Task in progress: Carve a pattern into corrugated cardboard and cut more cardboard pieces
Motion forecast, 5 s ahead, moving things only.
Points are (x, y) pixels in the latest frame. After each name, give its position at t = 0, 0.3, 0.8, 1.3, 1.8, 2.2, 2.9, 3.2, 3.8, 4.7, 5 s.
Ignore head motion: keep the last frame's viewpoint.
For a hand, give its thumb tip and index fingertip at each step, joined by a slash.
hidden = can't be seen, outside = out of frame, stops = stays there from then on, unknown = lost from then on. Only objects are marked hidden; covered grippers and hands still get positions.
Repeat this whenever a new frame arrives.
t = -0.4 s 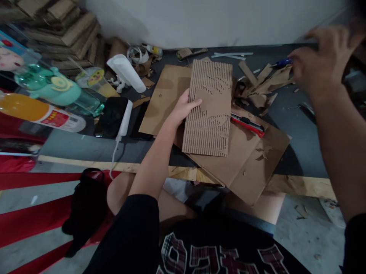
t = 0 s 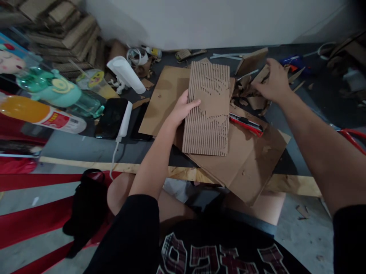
corrugated cardboard panel: (207, 108) (208, 108) (205, 100) (203, 94) (202, 100) (197, 93) (195, 89) (196, 85) (210, 107) stops
small layered cardboard frame: (252, 62) (250, 68) (261, 86) stops
red utility knife: (246, 124) (246, 124) (246, 124) (249, 99) (241, 121) (238, 124) (238, 120) (254, 114) (270, 126) (270, 126) (247, 117)
left hand: (201, 101)/(198, 90) (201, 101)/(198, 91) (196, 95)/(191, 86) (190, 96)/(188, 85) (198, 98)/(187, 87) (192, 94)/(187, 89) (194, 93)/(188, 85) (190, 90)/(185, 86) (208, 103)/(202, 97) (207, 104)/(201, 98) (205, 101)/(199, 96)
right hand: (250, 83)/(268, 61) (254, 68)/(254, 59) (238, 98)/(246, 95) (253, 110)/(257, 100) (236, 122)/(230, 111) (233, 127)/(230, 117) (234, 122)/(234, 111) (241, 117)/(245, 103) (226, 132)/(221, 125) (227, 126)/(222, 126) (239, 114)/(235, 109)

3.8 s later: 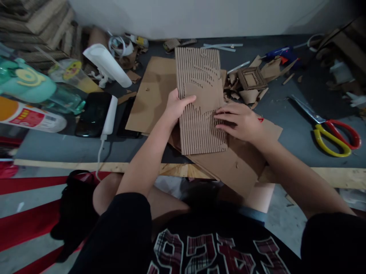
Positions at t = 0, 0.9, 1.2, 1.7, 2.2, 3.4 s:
corrugated cardboard panel: (201, 100) (202, 101) (200, 98) (195, 94) (195, 97) (192, 97)
red utility knife: (259, 119) (259, 119) (238, 110) (241, 102) (242, 112) (246, 102)
left hand: (198, 96)/(192, 90) (197, 98)/(191, 91) (195, 95)/(189, 89) (189, 93)/(182, 86) stops
right hand: (216, 126)/(212, 119) (217, 120)/(213, 120) (229, 107)/(226, 103) (243, 110)/(241, 101) (233, 113)/(237, 105) (236, 103)/(243, 105)

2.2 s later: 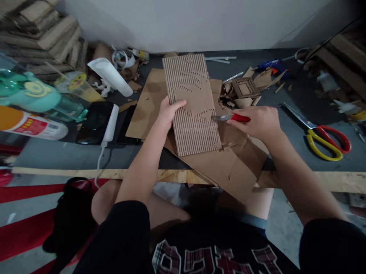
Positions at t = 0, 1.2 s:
red utility knife: (237, 118) (240, 110)
right hand: (228, 120)/(232, 112) (231, 110)/(238, 112)

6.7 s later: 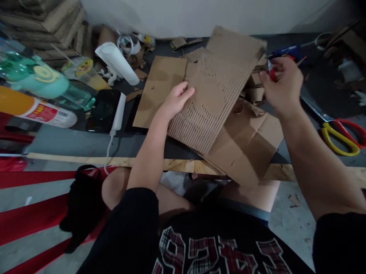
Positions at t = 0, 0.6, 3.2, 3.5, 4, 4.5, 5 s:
corrugated cardboard panel: (214, 91) (207, 86) (200, 75) (199, 90) (200, 94) (198, 80) (199, 83)
red utility knife: hidden (233, 107) (243, 109) (247, 105) (241, 112) (242, 107) (242, 106)
left hand: (196, 90)/(195, 91) (194, 84)/(193, 85) (191, 84)/(183, 72) (193, 89)/(186, 78) (194, 90)/(187, 82) (195, 88)/(186, 69) (194, 89)/(188, 74)

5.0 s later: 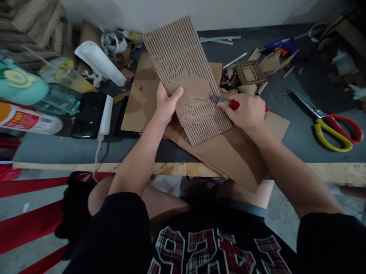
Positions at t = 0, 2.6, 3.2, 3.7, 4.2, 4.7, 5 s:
corrugated cardboard panel: (188, 82) (199, 99) (198, 101) (199, 104) (199, 103) (192, 91) (189, 91)
red utility knife: (233, 104) hidden (256, 110) (256, 110) (256, 110) (242, 109) (248, 88)
left hand: (182, 89)/(176, 72) (190, 97)/(188, 87) (190, 98)/(188, 87) (190, 100)/(189, 89) (192, 102)/(191, 88) (177, 90)/(175, 84) (177, 94)/(174, 85)
right hand: (219, 103)/(228, 104) (204, 124)/(202, 108) (212, 112)/(209, 115) (215, 106)/(211, 109) (239, 87)/(230, 89) (235, 116)/(237, 106) (238, 99)/(243, 84)

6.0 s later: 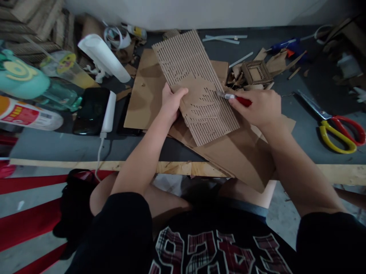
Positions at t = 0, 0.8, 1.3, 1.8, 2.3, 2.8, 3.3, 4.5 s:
corrugated cardboard panel: (196, 88) (211, 92) (202, 106) (201, 112) (207, 110) (211, 107) (206, 101) (200, 96)
red utility knife: (240, 100) (245, 89) (244, 102) (225, 117) (228, 115) (251, 96) hidden (239, 110)
left hand: (188, 86)/(182, 80) (204, 94)/(197, 82) (192, 99)/(191, 92) (194, 103)/(195, 96) (197, 105)/(198, 93) (201, 106)/(199, 92) (196, 100)/(190, 88) (192, 91)/(184, 84)
right hand: (229, 100)/(233, 99) (238, 90)/(239, 81) (224, 111)/(224, 95) (229, 116)/(216, 116) (231, 115)/(218, 111) (235, 95)/(232, 97) unknown

